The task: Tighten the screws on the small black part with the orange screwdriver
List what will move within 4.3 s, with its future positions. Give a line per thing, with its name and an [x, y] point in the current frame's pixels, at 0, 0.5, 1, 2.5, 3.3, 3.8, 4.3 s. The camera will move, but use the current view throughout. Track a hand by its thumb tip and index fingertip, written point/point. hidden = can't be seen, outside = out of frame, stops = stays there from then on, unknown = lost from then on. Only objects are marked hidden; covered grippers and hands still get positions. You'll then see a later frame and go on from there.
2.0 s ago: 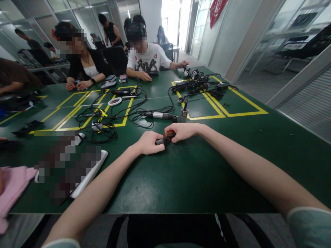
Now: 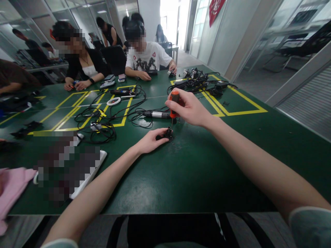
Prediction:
left hand: [169, 140]/[173, 132] [169, 139]/[173, 133] [175, 144]/[173, 135] [164, 139]/[165, 140] [163, 138]/[161, 140] [121, 126]/[122, 123] [125, 125]/[125, 125]
right hand: [159, 102]/[172, 105] [164, 110]/[161, 101] [167, 106]/[157, 101] [166, 105]/[156, 100] [167, 105]/[157, 100] [166, 104]/[155, 97] [164, 104]/[154, 99]

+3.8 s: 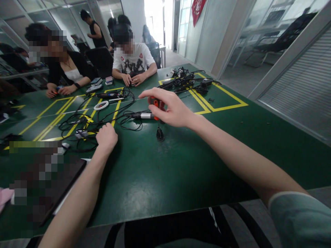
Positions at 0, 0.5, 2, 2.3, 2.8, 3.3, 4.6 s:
left hand: [111, 130]/[112, 128] [114, 129]/[115, 129] [160, 140]/[159, 135] [160, 140]/[159, 135] [160, 140]/[159, 135] stops
right hand: [151, 106]/[139, 100] [149, 106]/[138, 102] [154, 104]/[152, 106] [150, 106]/[150, 105] [153, 108]/[149, 107] [151, 107]/[150, 107] [153, 111]/[151, 109]

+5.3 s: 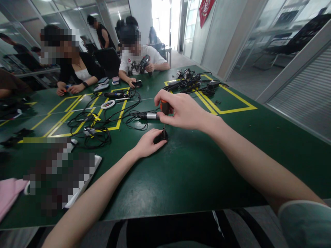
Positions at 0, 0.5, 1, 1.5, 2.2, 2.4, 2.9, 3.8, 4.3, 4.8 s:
left hand: [166, 141]/[165, 137] [164, 142]/[165, 125] [164, 142]/[165, 123] [163, 141]/[166, 127] [163, 141]/[166, 127] [163, 141]/[166, 127] [164, 141]/[165, 131] [164, 141]/[164, 133] stops
right hand: [160, 114]/[155, 108] [160, 111]/[154, 107] [160, 110]/[154, 105] [159, 109]/[154, 104] [158, 110]/[150, 104] [151, 108]/[157, 111] [152, 111]/[156, 110] [158, 110]/[156, 108] [154, 114]/[157, 113] [155, 115]/[156, 109]

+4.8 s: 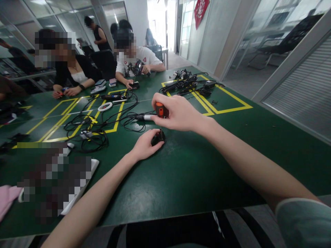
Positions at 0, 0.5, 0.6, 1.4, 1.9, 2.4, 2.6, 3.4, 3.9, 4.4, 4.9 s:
right hand: [152, 117]/[153, 111] [158, 119]/[149, 106] [154, 118]/[152, 111] [155, 108]/[152, 107] [157, 110]/[151, 107] [157, 111]/[151, 106] [152, 109]/[156, 111] [158, 112]/[153, 108] [157, 113]/[153, 111] [157, 114]/[152, 108] [158, 111]/[152, 107]

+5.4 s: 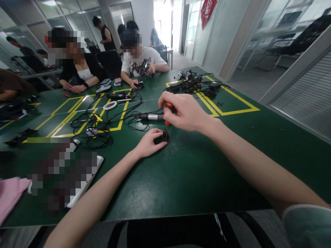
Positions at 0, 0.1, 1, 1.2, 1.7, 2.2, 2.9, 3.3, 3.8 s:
right hand: [162, 112]/[160, 111] [157, 110]/[163, 113] [162, 113]/[157, 109] [152, 116]/[161, 113] [155, 113]/[162, 115] [156, 111]/[162, 113] [163, 114]/[164, 112] [157, 113]/[166, 114] [159, 111]/[166, 113]

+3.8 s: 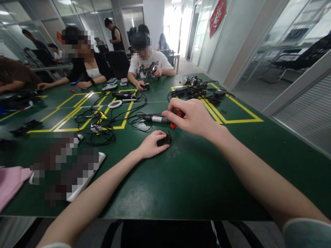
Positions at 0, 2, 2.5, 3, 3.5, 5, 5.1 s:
right hand: [165, 113]/[172, 115] [167, 114]/[164, 114] [167, 115]/[164, 114] [165, 113]/[167, 114] [166, 114]/[165, 113] [167, 115]/[167, 113] [163, 113]/[168, 115]

